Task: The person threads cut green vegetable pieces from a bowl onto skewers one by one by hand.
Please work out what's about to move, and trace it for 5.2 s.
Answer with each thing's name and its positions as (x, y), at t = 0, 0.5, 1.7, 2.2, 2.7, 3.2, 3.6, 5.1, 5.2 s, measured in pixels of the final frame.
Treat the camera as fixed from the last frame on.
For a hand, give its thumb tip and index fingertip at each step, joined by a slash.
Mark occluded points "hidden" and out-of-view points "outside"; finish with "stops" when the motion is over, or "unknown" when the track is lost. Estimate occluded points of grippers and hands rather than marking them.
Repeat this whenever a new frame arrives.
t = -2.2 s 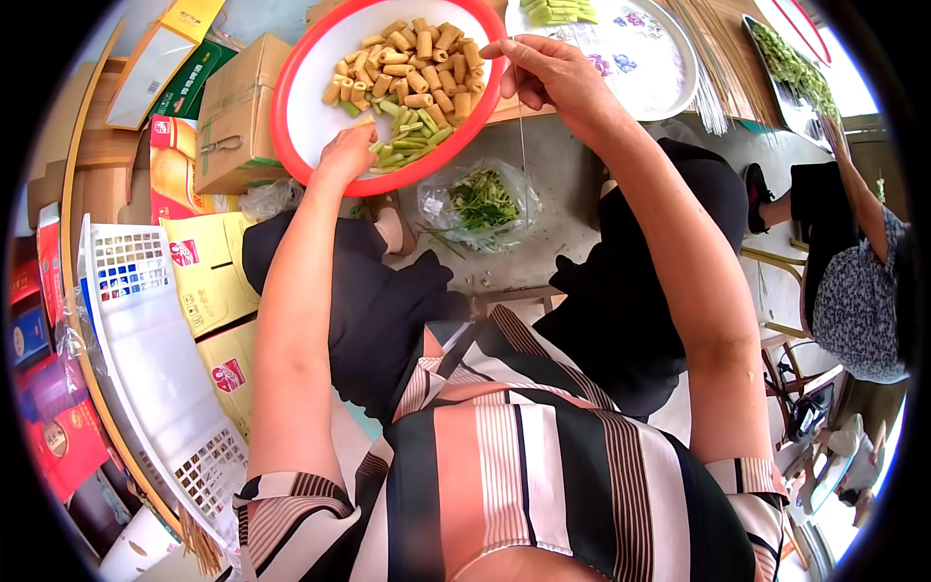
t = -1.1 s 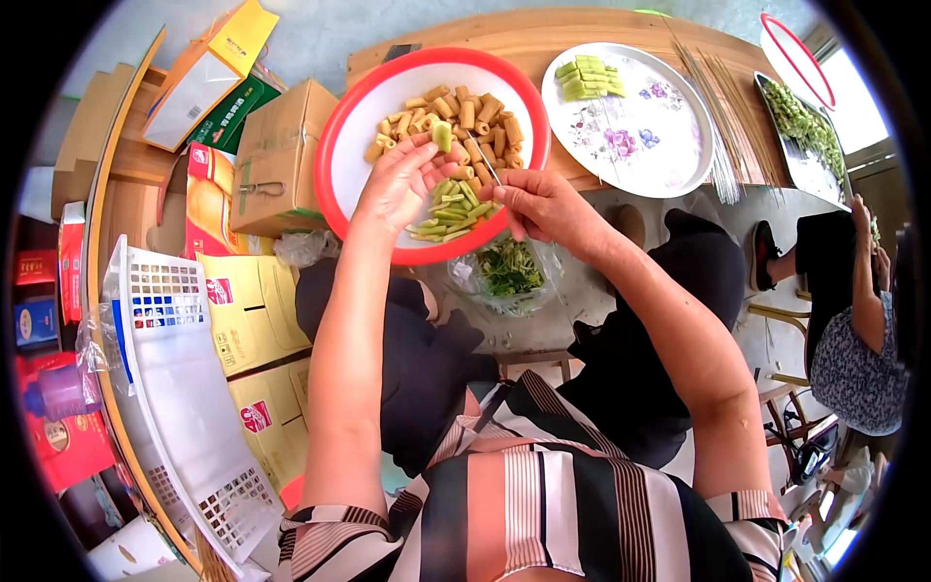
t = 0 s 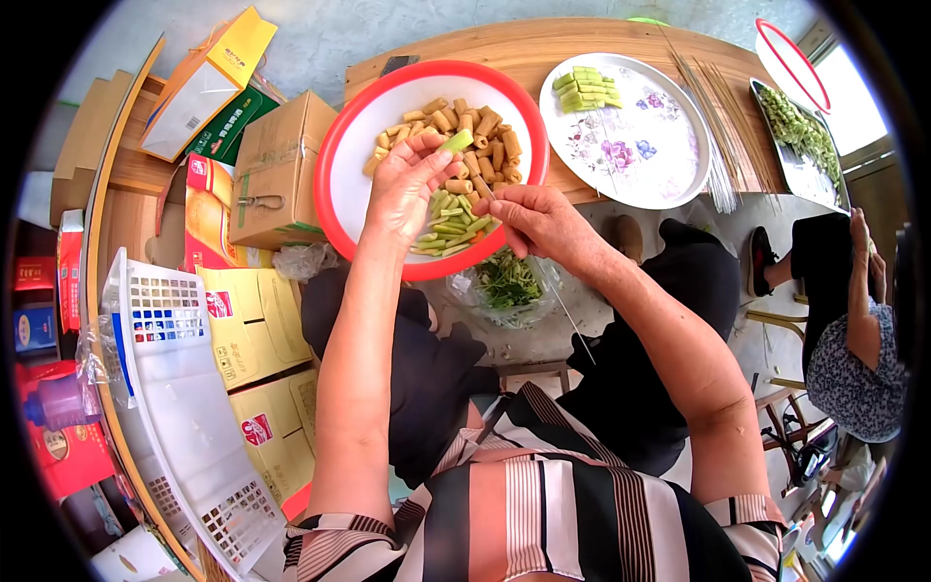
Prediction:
thin metal skewer: (534, 266) (535, 266) (532, 263) (524, 251) (541, 232) (550, 243) (547, 243) (530, 270) (530, 270)
light green vegetable piece: (457, 141) (459, 144) (486, 166) (472, 154) (508, 154) (518, 162) (513, 165) (477, 197) (477, 197)
left hand: (446, 150)/(439, 141) (448, 155)/(441, 144) (477, 174)/(462, 158) (464, 163)/(446, 145) (431, 186)/(429, 184) (436, 235)/(432, 224) (443, 228)/(440, 219) unknown

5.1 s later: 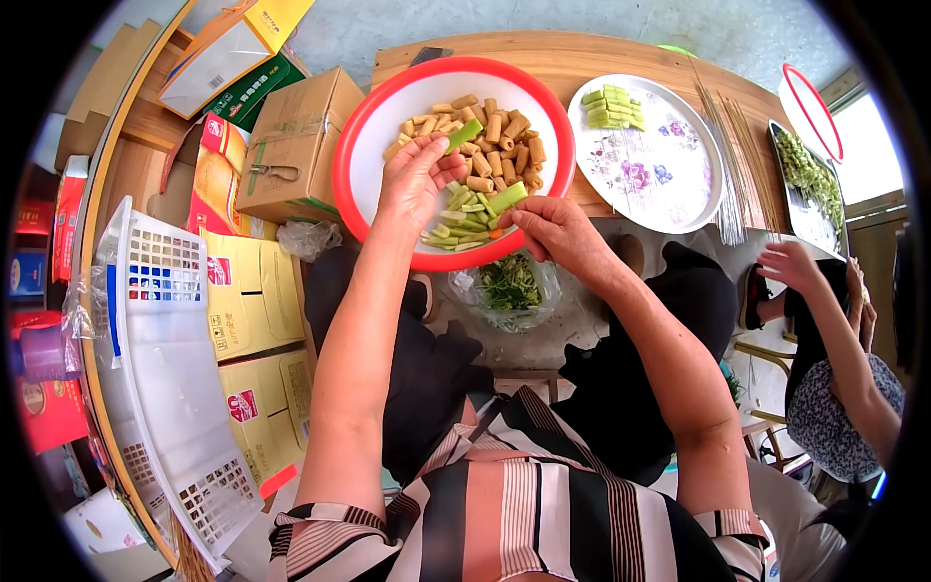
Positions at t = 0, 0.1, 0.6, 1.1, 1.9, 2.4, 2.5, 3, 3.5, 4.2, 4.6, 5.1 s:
thin metal skewer: (550, 275) (550, 275) (551, 276) (551, 273) (545, 250) (544, 251) (543, 253) (546, 251) (553, 246) (558, 250) (545, 272) (546, 265)
light green vegetable piece: (508, 196) (508, 197) (507, 198) (508, 195) (515, 177) (514, 176) (512, 180) (513, 179) (528, 177) (530, 180) (504, 202) (506, 196)
darker green vegetable piece: hidden (462, 135) (465, 136) (474, 146) (511, 160) (506, 160) (506, 162) (506, 163) (522, 161) (522, 165) (496, 187) (499, 180)
pale green vegetable piece: hidden hidden hidden hidden hidden hidden hidden hidden hidden (449, 203) (455, 140) (460, 133)

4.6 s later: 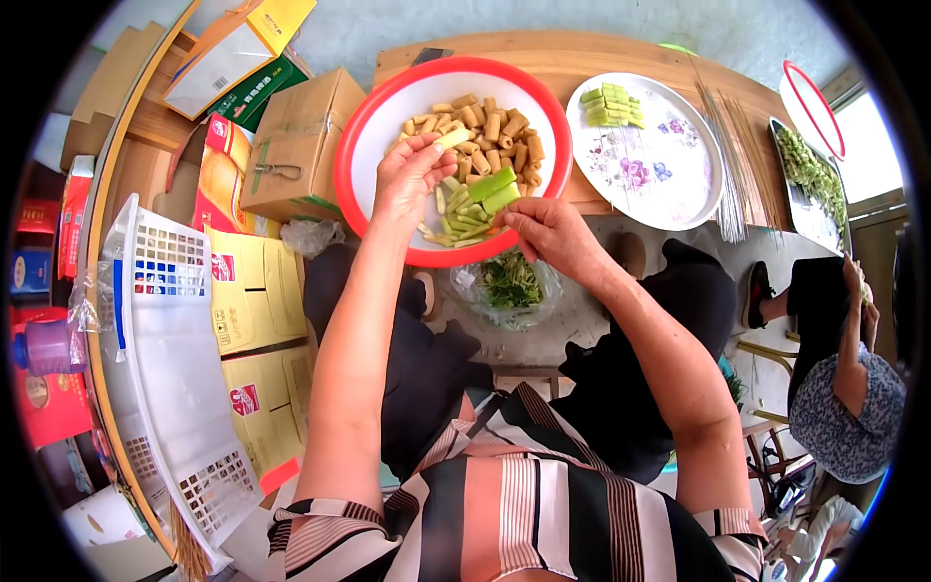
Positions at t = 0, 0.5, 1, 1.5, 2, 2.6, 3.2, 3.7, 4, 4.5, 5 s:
thin metal skewer: (541, 266) (542, 260) (543, 259) (542, 259) (541, 260) (545, 259) (539, 247) (537, 255) (539, 255) (537, 239) (540, 237)
light green vegetable piece: (500, 198) (502, 192) (502, 191) (501, 191) (501, 191) (504, 189) (501, 178) (497, 186) (499, 186) (502, 172) (506, 170)
darker green vegetable piece: (492, 183) (495, 177) (495, 176) (494, 176) (493, 176) (495, 175) (494, 162) (490, 172) (491, 172) (495, 157) (499, 155)
pale green vegetable piece: (452, 138) (457, 132) (461, 134) (459, 132) (458, 132) (464, 134) (476, 138) (462, 130) (463, 130) (484, 140) (488, 138)
left hand: (437, 145)/(437, 138) (444, 140)/(442, 132) (448, 142)/(446, 135) (444, 140)/(441, 134) (446, 140)/(440, 133) (453, 142)/(450, 136) (467, 146)/(463, 138) (453, 138)/(446, 131) (452, 137)/(445, 131) (472, 148)/(469, 141) (473, 152)/(472, 139)
right hand: (510, 218)/(501, 228) (512, 211)/(504, 221) (510, 211)/(504, 221) (510, 211)/(502, 221) (509, 211)/(501, 221) (512, 210)/(502, 221) (508, 198)/(498, 210) (504, 206)/(493, 217) (507, 206)/(495, 217) (509, 191)/(497, 204) (512, 190)/(502, 204)

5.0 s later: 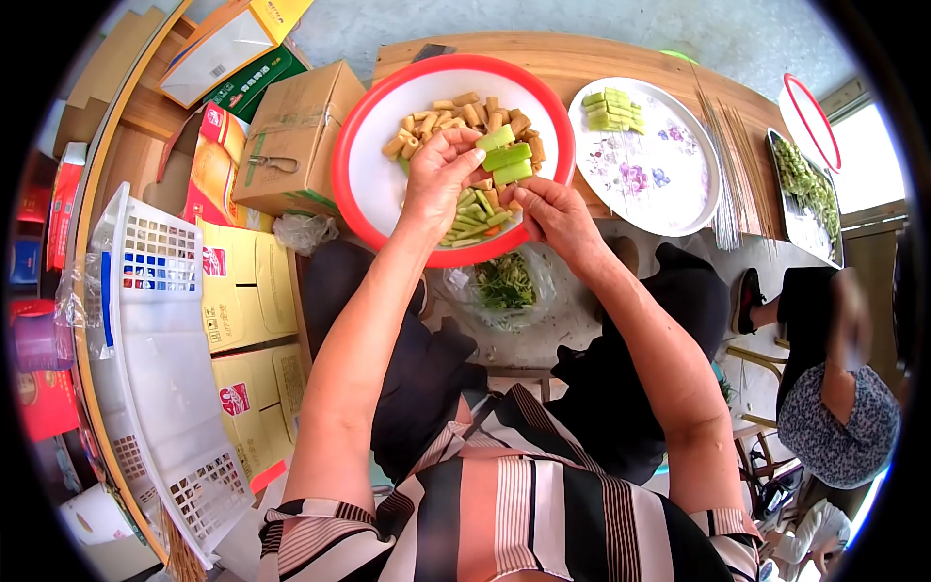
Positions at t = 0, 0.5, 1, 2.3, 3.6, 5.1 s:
thin metal skewer: (544, 240) (561, 233) (569, 238) (561, 256) stops
light green vegetable piece: (512, 172) (538, 165) (543, 171) (520, 192) (514, 196) (513, 196)
darker green vegetable piece: (506, 156) (532, 150) (537, 155) (511, 178) stops
pale green vegetable piece: (495, 138) (521, 133) (527, 139) (499, 160) (493, 167) (494, 166)
left hand: (479, 152)/(479, 138) (473, 174)/(474, 170) (479, 210)/(487, 196) (459, 147)/(455, 138) (460, 145)/(457, 139) (464, 154)/(464, 145)
right hand: (518, 192)/(506, 205) (541, 184)/(527, 196) (549, 191)/(535, 204) (529, 211)/(517, 224) stops

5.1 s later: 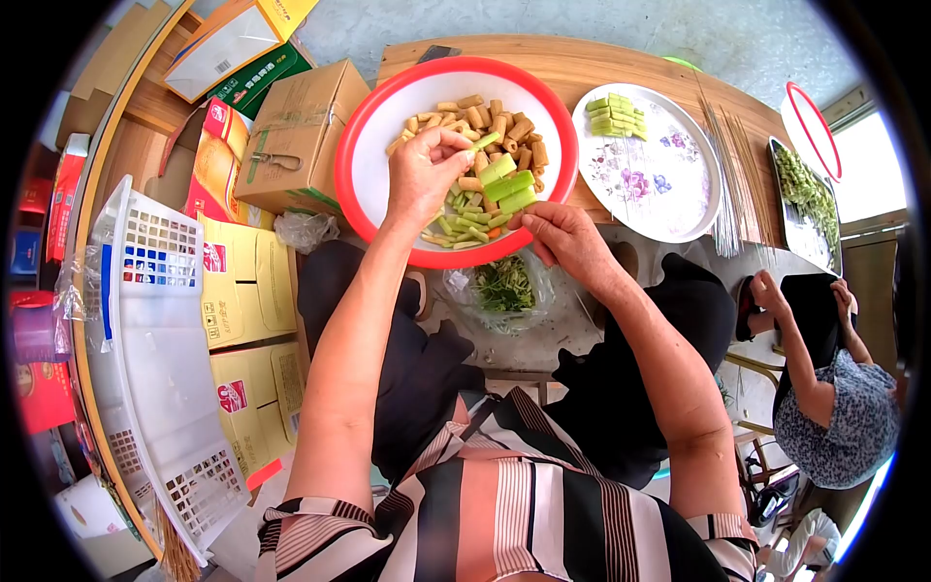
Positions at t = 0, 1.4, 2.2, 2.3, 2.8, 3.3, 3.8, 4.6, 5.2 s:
light green vegetable piece: (516, 199) (531, 185) (543, 189) (544, 188) (527, 198) (516, 205) stops
darker green vegetable piece: (509, 185) (523, 169) (536, 173) (537, 173) (520, 183) (509, 190) stops
pale green vegetable piece: (498, 169) (515, 151) (528, 155) (529, 155) (508, 166) (498, 174) stops
thin green vegetable piece: (484, 141) (506, 142) (520, 146) (521, 146) (501, 157) (490, 164) stops
left hand: (468, 156)/(468, 147) (476, 156)/(480, 153) (459, 227)/(459, 218) (460, 224)/(459, 216) (470, 160)/(471, 152) (464, 149)/(457, 140) stops
right hand: (528, 219)/(516, 231) (538, 204)/(524, 216) (553, 208)/(537, 220) (553, 208)/(537, 222) (537, 217)/(526, 231) (527, 224)/(516, 238) stops

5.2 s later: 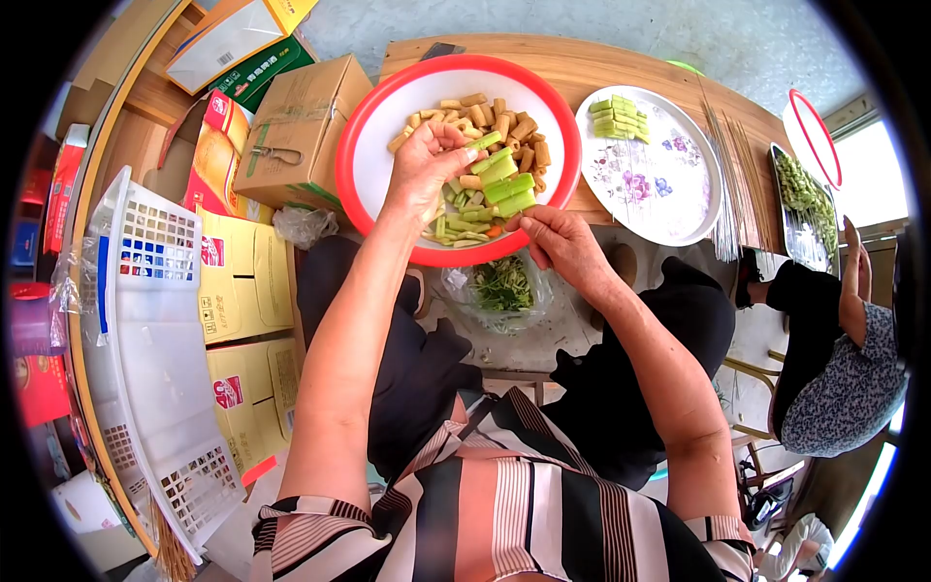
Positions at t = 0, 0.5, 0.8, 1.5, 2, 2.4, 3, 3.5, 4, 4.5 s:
thin metal skewer: (559, 266) (558, 262) (554, 249) (542, 234) (538, 233) (539, 230) (537, 231) (638, 182) (638, 153) (636, 167)
light green vegetable piece: (516, 202) (516, 198) (517, 186) (505, 173) (500, 169) (497, 165) (486, 175) (625, 126) (615, 111) (630, 127)
darker green vegetable piece: (509, 188) (509, 183) (511, 171) (497, 153) (497, 150) (489, 148) (479, 158) (621, 115) (613, 103) (629, 120)
pale green vegetable piece: (499, 172) (497, 167) (500, 151) (485, 140) (481, 135) (479, 132) (467, 144) (617, 104) (611, 96) (628, 112)
thin green vegetable piece: (492, 162) (493, 156) (494, 143) (481, 134) (476, 129) (481, 123) (481, 134) (616, 111) (608, 109) hidden
slender green vegetable piece: (484, 141) (490, 147) (489, 136) (475, 125) (472, 121) (474, 115) (476, 126) (612, 103) (606, 102) hidden
left hand: (471, 151)/(460, 137) (477, 157)/(468, 134) (493, 155)/(495, 141) (500, 162)/(500, 143) (489, 142)/(493, 134) (467, 127)/(485, 127) (461, 128)/(474, 131) (473, 123)/(482, 121) (494, 126)/(506, 127) (498, 133)/(509, 134)
right hand: (525, 222)/(513, 234) (527, 217)/(516, 234) (523, 206)/(513, 222) (519, 202)/(510, 213) (514, 198)/(504, 208) (515, 196)/(507, 206) (517, 205)/(509, 213) (631, 166)/(620, 171) (628, 135)/(623, 141) (707, 178)/(705, 181)

